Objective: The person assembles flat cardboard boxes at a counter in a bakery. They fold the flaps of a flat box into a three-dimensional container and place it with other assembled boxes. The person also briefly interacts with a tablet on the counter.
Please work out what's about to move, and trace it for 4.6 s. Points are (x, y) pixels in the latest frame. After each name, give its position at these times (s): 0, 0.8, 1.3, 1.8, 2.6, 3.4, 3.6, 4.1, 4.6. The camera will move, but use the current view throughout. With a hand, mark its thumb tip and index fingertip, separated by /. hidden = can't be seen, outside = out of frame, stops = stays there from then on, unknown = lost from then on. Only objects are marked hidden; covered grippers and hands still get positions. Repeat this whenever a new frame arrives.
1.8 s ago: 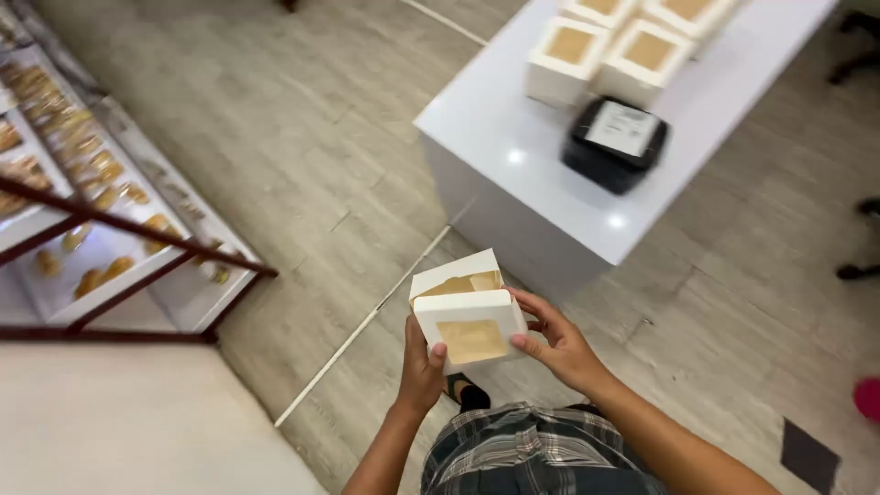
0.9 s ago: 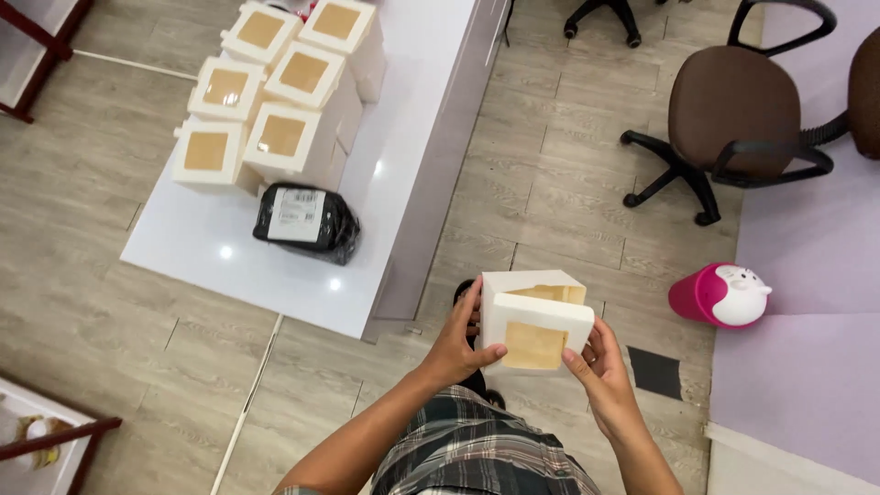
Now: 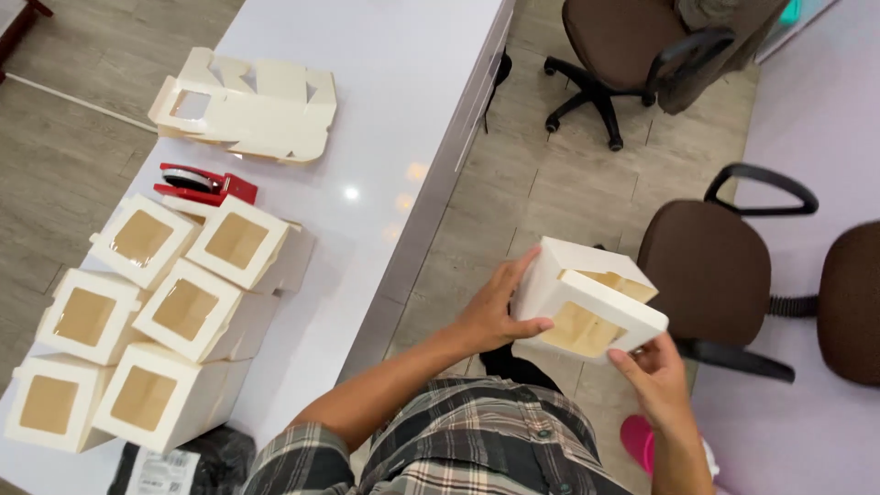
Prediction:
white cardboard window box: (587, 300) (441, 58) (413, 46) (414, 70) (416, 63) (417, 76) (423, 55) (424, 60) (424, 53)
left hand: (550, 323)/(538, 250) (418, 81)/(386, 82) (404, 39)/(389, 78) (412, 72)/(407, 87) (414, 68)/(411, 85) (417, 81)/(411, 91) (424, 51)/(414, 72) (424, 57)/(415, 78) (424, 46)/(413, 71)
right hand: (613, 352)/(630, 318) (469, 38)/(468, 35) outside outside outside outside outside outside outside

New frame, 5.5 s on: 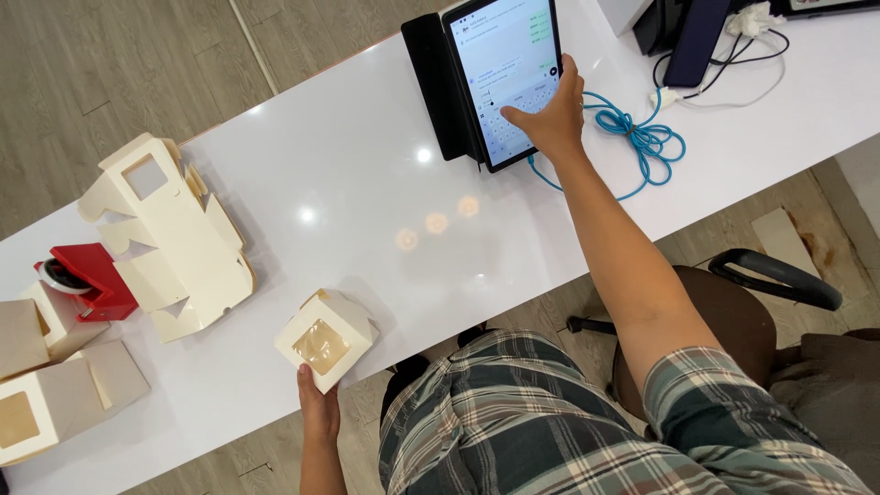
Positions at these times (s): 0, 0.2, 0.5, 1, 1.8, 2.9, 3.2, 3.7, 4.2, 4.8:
white cardboard window box: (326, 340) (327, 338) (323, 339) (328, 338) (328, 343) (319, 328) (274, 359) (168, 434) (141, 477) outside
left hand: (300, 364)/(309, 342) (300, 363)/(308, 342) (300, 363)/(306, 340) (303, 364)/(312, 348) (303, 367)/(311, 344) (292, 355)/(271, 338) (259, 385)/(232, 356) (119, 442)/(110, 393) outside/(115, 418) outside/(209, 444)
right hand: (502, 109)/(563, 59) (503, 105)/(565, 57) (564, 93)/(556, 68) (557, 83)/(562, 86) (561, 104)/(565, 92) (408, 251)/(405, 218) (297, 370)/(299, 323) (183, 437)/(177, 385) (152, 473)/(148, 417) outside/(279, 439)

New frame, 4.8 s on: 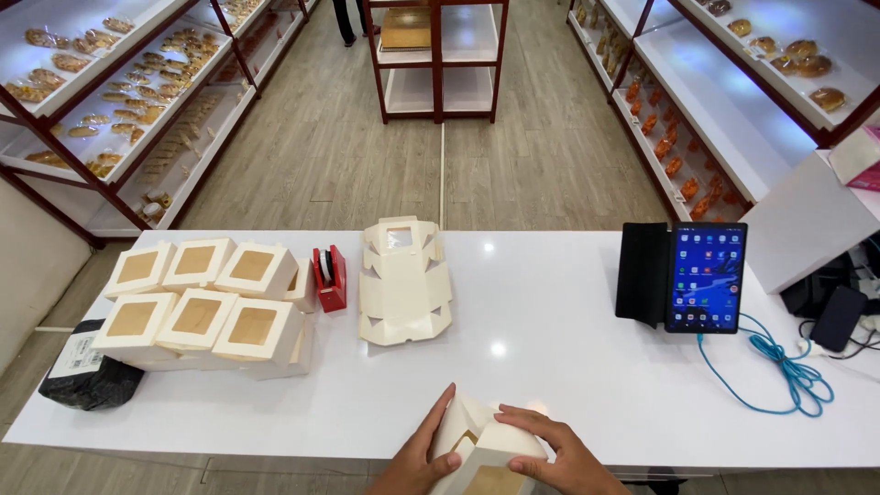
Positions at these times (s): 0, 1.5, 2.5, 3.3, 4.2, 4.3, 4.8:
white cardboard window box: (488, 454) outside outside outside outside outside (299, 478)
left hand: (463, 451)/(453, 386) outside outside outside outside outside (281, 455)/(306, 433)
right hand: (507, 459)/(494, 416) outside outside outside outside outside (332, 463)/(357, 444)

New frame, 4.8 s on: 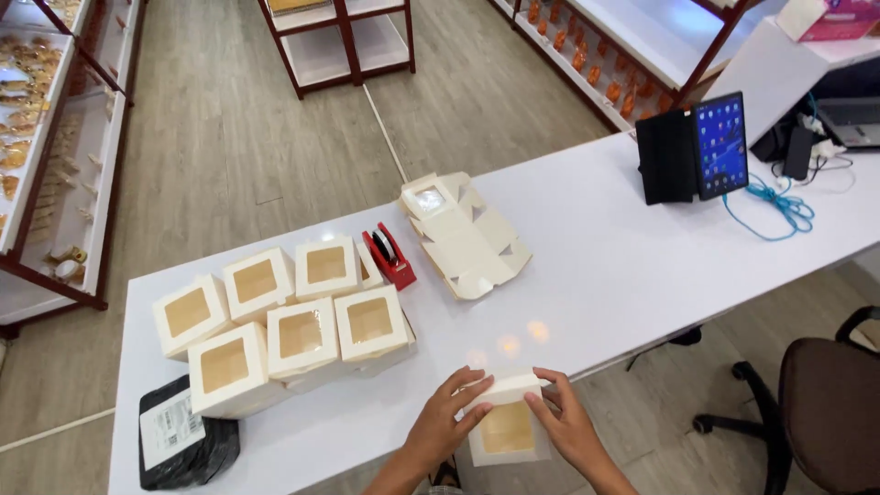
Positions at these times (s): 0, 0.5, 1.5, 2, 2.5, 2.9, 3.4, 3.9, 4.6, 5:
white cardboard window box: (506, 419) (516, 348) (527, 344) (505, 365) (513, 364) (535, 325) (549, 318) (541, 320) (480, 380) (477, 384)
left hand: (486, 407)/(492, 381) (505, 332)/(508, 322) (508, 326)/(501, 320) (481, 342)/(477, 335) (478, 348)/(478, 346) (517, 304)/(507, 303) (525, 298)/(514, 300) (520, 300)/(513, 298) (447, 362)/(450, 360) (446, 371)/(451, 367)
right hand: (530, 394)/(531, 374) (531, 317)/(521, 317) (526, 318)/(517, 313) (511, 338)/(507, 336) (519, 327)/(518, 330) (542, 300)/(538, 297) (555, 294)/(550, 294) (543, 297)/(529, 298) (476, 348)/(471, 348) (477, 349)/(470, 352)

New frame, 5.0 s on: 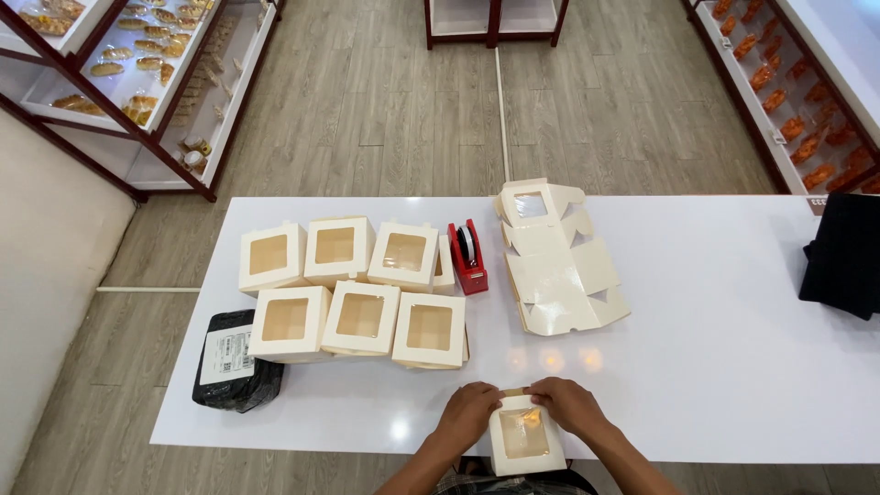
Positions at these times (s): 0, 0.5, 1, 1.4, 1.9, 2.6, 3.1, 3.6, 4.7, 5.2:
white cardboard window box: (524, 432) (525, 439) (525, 432) (601, 430) (659, 425) (606, 398) (507, 406) (524, 341) (505, 348) (505, 348)
left hand: (496, 404)/(502, 401) (498, 407)/(499, 384) (499, 398)/(507, 398) (570, 391)/(580, 395) (628, 385)/(638, 394) (597, 405)/(555, 373) (472, 414)/(459, 391) (436, 379)/(434, 371) (534, 434)/(520, 408) unknown
right hand: (536, 397)/(527, 395) (535, 404)/(529, 402) (541, 396)/(534, 399) (640, 411)/(627, 396) (693, 412)/(674, 395) (642, 393)/(631, 361) (526, 395)/(532, 368) (536, 323)/(559, 318) (715, 346)/(709, 329) outside

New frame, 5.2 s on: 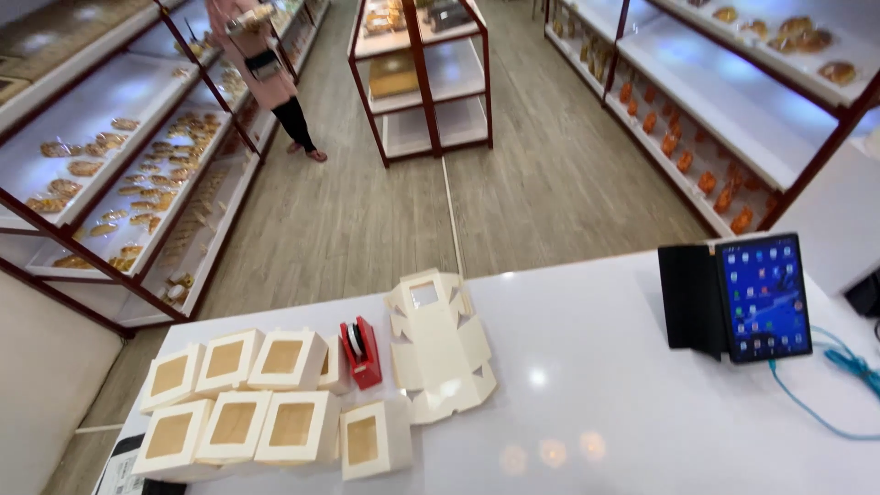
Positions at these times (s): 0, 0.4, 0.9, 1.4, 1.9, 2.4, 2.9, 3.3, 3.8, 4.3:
white cardboard window box: (374, 439) (374, 439) (374, 439) (374, 439) (374, 439) (374, 439) (374, 439) (369, 435) (361, 413) (361, 413)
stack of flat cardboard box blanks: (440, 345) (440, 345) (440, 345) (428, 341) (425, 343) (447, 329) (539, 358) stops
right hand: (816, 394)/(797, 357) (568, 380)/(572, 365) (483, 380)/(504, 373) (453, 395)/(462, 402) (444, 386)/(461, 389) (493, 376)/(494, 364) (572, 433)/(590, 420) (582, 430)/(588, 425) (546, 386)/(553, 360) (341, 405)/(374, 403)

